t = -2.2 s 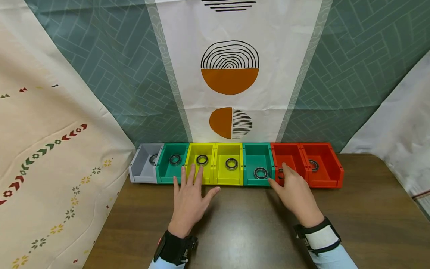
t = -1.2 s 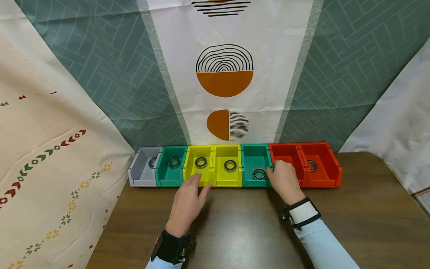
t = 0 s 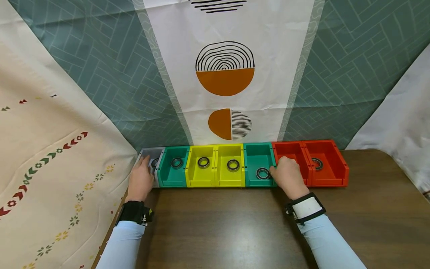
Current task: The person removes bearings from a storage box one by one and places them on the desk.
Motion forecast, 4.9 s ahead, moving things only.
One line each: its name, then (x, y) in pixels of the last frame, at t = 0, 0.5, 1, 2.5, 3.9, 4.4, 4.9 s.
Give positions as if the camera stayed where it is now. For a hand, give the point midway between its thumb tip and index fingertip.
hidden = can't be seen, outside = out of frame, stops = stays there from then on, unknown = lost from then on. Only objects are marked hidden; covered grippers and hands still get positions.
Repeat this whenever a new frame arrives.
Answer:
black and silver ball bearing: (155, 163) (155, 163) (155, 165) hidden (151, 164) (160, 175) (168, 190)
left hand: (146, 162) (152, 166) (156, 166) (152, 166) (152, 162) (163, 173) (172, 188)

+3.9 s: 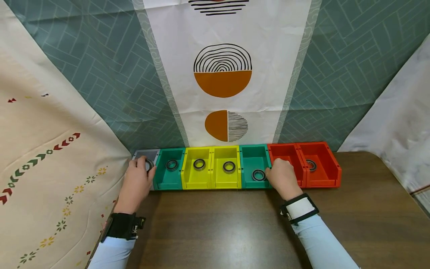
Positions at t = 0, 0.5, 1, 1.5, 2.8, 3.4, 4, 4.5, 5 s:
black and silver ball bearing: (147, 165) (157, 177) (165, 192) (169, 199) (170, 203) stops
left hand: (147, 164) (159, 175) (168, 190) (172, 198) (173, 201) (168, 175) (169, 163) (172, 162) (175, 166)

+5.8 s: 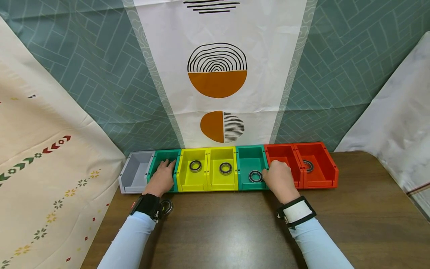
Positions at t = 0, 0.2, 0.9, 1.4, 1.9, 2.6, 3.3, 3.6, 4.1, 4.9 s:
black and silver ball bearing: (169, 165) (169, 165) hidden hidden (169, 169) (163, 170) (167, 177) (170, 183) (179, 192) (184, 202)
left hand: (172, 167) (171, 168) (171, 172) (170, 172) (170, 168) (165, 166) (173, 173) (177, 180) (185, 191) (188, 203)

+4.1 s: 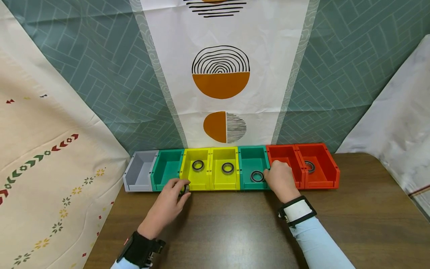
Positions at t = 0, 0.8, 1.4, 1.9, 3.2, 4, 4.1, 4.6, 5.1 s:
black and silver ball bearing: (182, 190) (187, 201) stops
left hand: (188, 190) (190, 202) (191, 207) (191, 207) (198, 166) (203, 165) stops

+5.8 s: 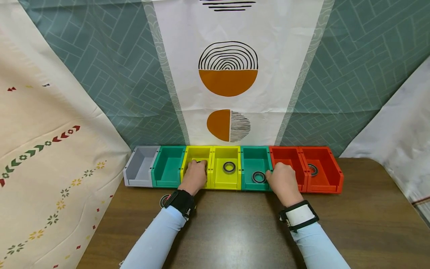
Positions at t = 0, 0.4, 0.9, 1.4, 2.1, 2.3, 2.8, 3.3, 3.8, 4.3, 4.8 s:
black and silver ball bearing: hidden hidden (201, 169) (199, 167) (198, 168) (199, 171) (199, 173) (203, 186) (210, 197) stops
left hand: (204, 167) (204, 169) (204, 168) (200, 165) (202, 167) (202, 170) (203, 172) (208, 186) (213, 198) (214, 203) (213, 203)

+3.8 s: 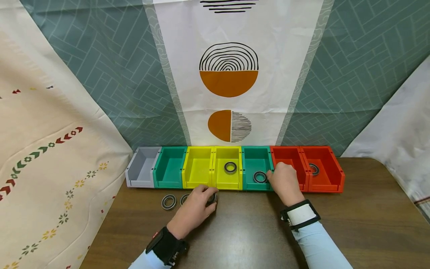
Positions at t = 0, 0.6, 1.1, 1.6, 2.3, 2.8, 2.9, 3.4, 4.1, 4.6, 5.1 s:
left hand: (215, 199) (215, 203) (214, 203) (215, 204) (217, 188) (230, 171) (232, 168) (236, 165) (235, 166) (236, 169) (235, 172)

